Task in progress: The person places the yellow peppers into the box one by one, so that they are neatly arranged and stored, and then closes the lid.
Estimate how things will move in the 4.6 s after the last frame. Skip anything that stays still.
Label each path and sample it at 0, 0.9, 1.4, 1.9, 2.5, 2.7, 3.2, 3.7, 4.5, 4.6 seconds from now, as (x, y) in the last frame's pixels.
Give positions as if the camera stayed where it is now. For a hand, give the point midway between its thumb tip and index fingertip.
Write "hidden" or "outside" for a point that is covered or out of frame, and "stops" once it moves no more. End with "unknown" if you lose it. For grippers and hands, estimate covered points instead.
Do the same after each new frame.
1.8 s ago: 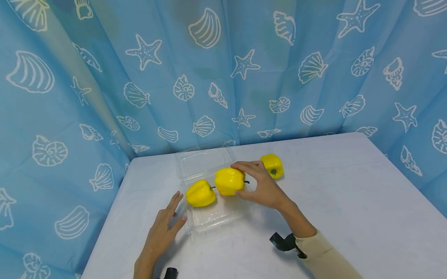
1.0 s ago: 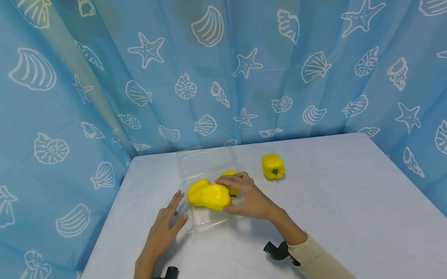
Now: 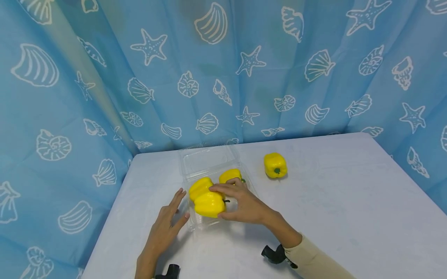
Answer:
right hand: (218, 200) (216, 202) (217, 201) (217, 200) (234, 179) (243, 171) (267, 157) (277, 157) (277, 161) (277, 161)

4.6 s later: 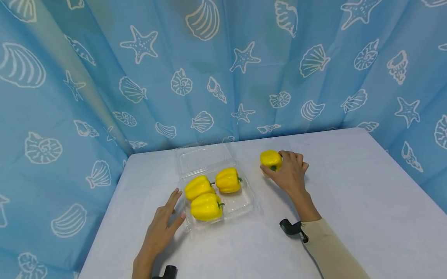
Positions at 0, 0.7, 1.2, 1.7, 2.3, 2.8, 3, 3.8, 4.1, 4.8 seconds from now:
yellow bell pepper: (271, 161) (274, 158) (271, 156) (264, 158) (254, 165) (247, 173) (244, 176) (237, 187) (235, 190) (233, 192)
right hand: (273, 159) (277, 155) (275, 154) (269, 157) (261, 163) (255, 171) (252, 174) (245, 182) (244, 185) (242, 188)

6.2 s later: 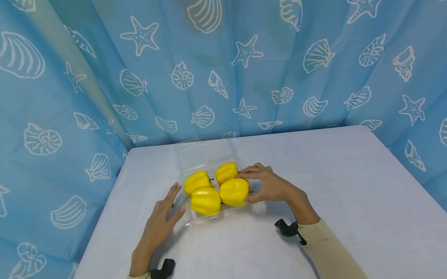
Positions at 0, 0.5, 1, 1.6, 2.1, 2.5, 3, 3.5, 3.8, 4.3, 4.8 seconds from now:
clear plastic box's hinged lid: (205, 154) (205, 154) (205, 154) (205, 154) (205, 154) (205, 154) (205, 154) (204, 152) (205, 148) (203, 141) (203, 140)
right hand: (243, 187) (243, 187) (242, 185) (253, 164) (248, 159) (244, 153) (240, 148) (237, 147) (237, 147) (238, 147) (240, 149)

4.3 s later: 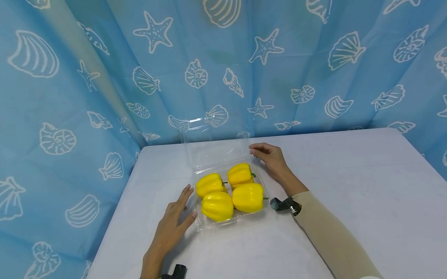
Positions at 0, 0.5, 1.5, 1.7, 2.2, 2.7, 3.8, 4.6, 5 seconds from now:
clear plastic box's hinged lid: (216, 142) (216, 141) (227, 160) (229, 166) (231, 182) (230, 184) (231, 191) stops
right hand: (253, 148) (255, 151) (259, 158) (260, 159) (261, 158) (260, 159) (262, 161) (276, 181) (279, 192)

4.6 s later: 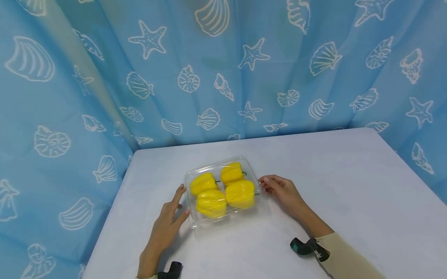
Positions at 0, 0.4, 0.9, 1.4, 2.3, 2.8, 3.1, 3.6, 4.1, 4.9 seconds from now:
left hand: (193, 195) (193, 195) (193, 195) (193, 196) (193, 195) (193, 196) (194, 196) (193, 195) (193, 203) (199, 220)
right hand: (264, 178) (267, 189) (266, 198) (265, 201) (266, 196) (269, 182) (266, 183) (263, 186) stops

